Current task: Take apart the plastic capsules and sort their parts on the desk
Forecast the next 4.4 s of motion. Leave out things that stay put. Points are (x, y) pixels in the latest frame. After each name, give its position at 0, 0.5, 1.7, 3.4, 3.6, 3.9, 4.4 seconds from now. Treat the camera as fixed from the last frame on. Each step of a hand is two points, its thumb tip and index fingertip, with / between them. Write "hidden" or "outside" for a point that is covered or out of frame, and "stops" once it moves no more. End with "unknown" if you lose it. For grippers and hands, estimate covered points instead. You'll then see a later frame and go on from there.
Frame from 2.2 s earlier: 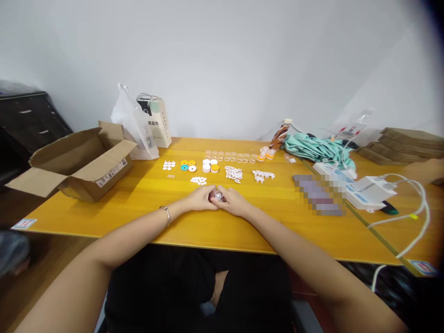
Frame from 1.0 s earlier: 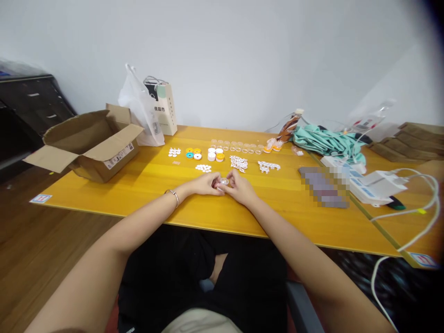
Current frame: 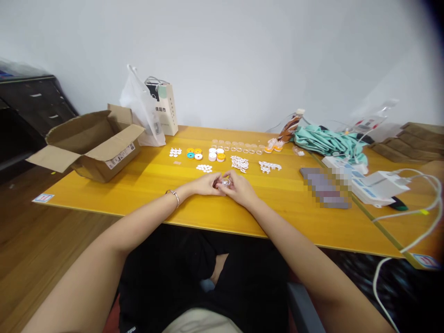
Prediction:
clear plastic capsule cover: (226, 182) (225, 183) (224, 184) (277, 153) (276, 152) (261, 156) (260, 152)
right hand: (220, 186)/(222, 177) (221, 186)/(224, 175) (220, 188)/(222, 177) (277, 151)/(283, 150) (273, 151)/(279, 149) (260, 156)/(265, 153) (250, 160)/(253, 157)

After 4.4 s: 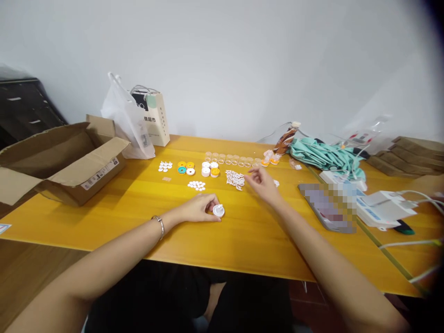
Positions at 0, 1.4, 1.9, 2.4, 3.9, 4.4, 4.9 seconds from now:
small white plastic hub: (220, 209) (219, 204) (218, 198) (225, 193) (224, 197) (226, 198) (225, 191)
left hand: (220, 221)/(217, 209) (218, 204)/(218, 205) (221, 201)/(225, 194) (225, 196)/(232, 189) (222, 199)/(227, 194) (224, 200)/(229, 195) (222, 194)/(226, 188)
right hand: (246, 178)/(248, 174) (217, 218)/(221, 212) (219, 220)/(220, 208) (226, 195)/(229, 198) (225, 195)/(221, 195) (227, 193)/(226, 197) (229, 189)/(228, 192)

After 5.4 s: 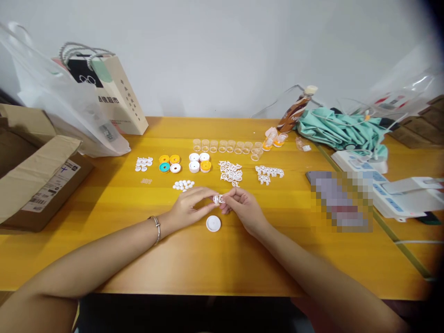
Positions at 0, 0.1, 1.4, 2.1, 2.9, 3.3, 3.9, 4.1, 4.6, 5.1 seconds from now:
flat white plastic clip: (221, 199) (222, 199) (237, 165) hidden hidden hidden hidden hidden hidden hidden
flat white plastic clip: hidden hidden hidden hidden hidden hidden (218, 200) (218, 200) (217, 195) (236, 174)
left hand: (215, 205)/(219, 196) (215, 206)/(220, 197) (214, 203)/(218, 194) (211, 196)/(215, 190) (212, 201)/(215, 191) (211, 204)/(216, 198) (213, 205)/(215, 202) (213, 205)/(214, 202) (213, 202)/(216, 197) (214, 200)/(212, 194)
right hand: (222, 196)/(226, 200) (222, 197)/(226, 201) (237, 163)/(238, 168) (216, 200)/(220, 199) (216, 196)/(215, 194) (215, 200)/(213, 199) (217, 201)/(214, 200) (217, 201)/(214, 200) (216, 195)/(217, 195) (237, 175)/(235, 174)

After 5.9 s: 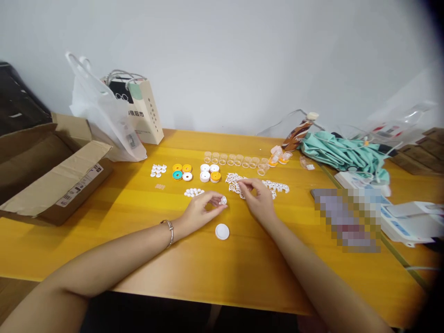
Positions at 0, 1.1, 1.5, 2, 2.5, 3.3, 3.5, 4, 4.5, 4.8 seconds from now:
white plastic disc: (222, 231) (222, 231) (221, 233) (221, 229) (222, 228) (225, 224) (225, 222) (225, 217) (225, 214) (223, 207)
small white plastic hub: (223, 201) (282, 191) (285, 191) hidden hidden hidden hidden hidden hidden hidden
left hand: (225, 207)/(223, 200) (223, 217)/(226, 210) (221, 253)/(226, 228) (220, 240)/(223, 225) (223, 240)/(223, 225) (225, 237)/(226, 222) (225, 235)/(226, 220) (227, 226)/(226, 214) (230, 224)/(224, 214) (226, 215)/(224, 206)
right hand: (239, 186)/(237, 184) (281, 192)/(284, 192) (287, 186)/(288, 193) (286, 187)/(287, 194) (279, 187)/(283, 197) (275, 187)/(278, 199) (266, 195)/(265, 197) (229, 231)/(228, 214) (228, 224)/(226, 214) (227, 223)/(227, 214)

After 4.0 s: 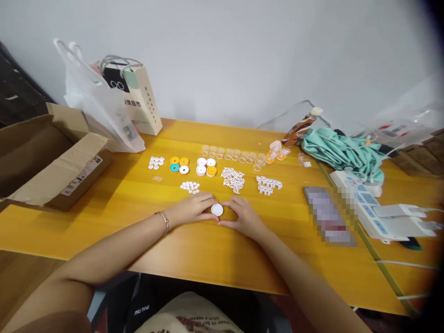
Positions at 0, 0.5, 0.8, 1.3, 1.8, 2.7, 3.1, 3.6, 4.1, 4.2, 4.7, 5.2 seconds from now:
white plastic disc: (217, 210) (217, 208) (215, 202) (202, 180) (213, 182) stops
small white plastic bead: hidden hidden hidden (215, 208) (216, 208) (216, 208) (216, 206) (197, 183) (193, 183) (193, 183) hidden hidden
left hand: (217, 219)/(218, 207) (220, 217)/(217, 208) (217, 209)/(217, 201) (203, 186)/(203, 178) (214, 187)/(213, 182) (217, 211)/(220, 208) (216, 207)/(217, 208) (198, 185)/(196, 185) (192, 184)/(194, 185) (192, 182)/(194, 182) (218, 216)/(226, 210) (218, 213)/(225, 210)
right hand: (220, 223)/(221, 207) (220, 216)/(219, 207) (219, 215)/(219, 208) (220, 216)/(217, 205) (221, 215)/(218, 206) (219, 215)/(219, 206) (219, 215)/(219, 206) (221, 214)/(219, 207) (221, 214)/(219, 207) (221, 214)/(220, 207) stops

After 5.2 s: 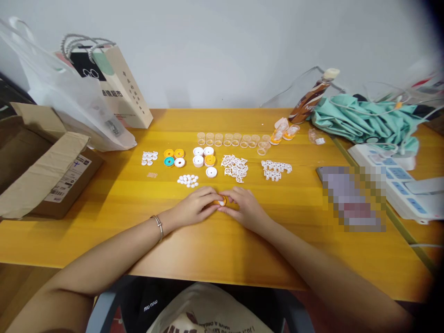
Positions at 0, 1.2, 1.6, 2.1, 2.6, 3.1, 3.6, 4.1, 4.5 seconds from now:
small white plastic bead: (221, 203) hidden hidden (194, 177) hidden hidden hidden hidden hidden
left hand: (219, 206)/(227, 202) (221, 205)/(222, 207) (204, 188)/(207, 189) (192, 177)/(194, 177) (203, 190)/(207, 188) (217, 200)/(217, 198) stops

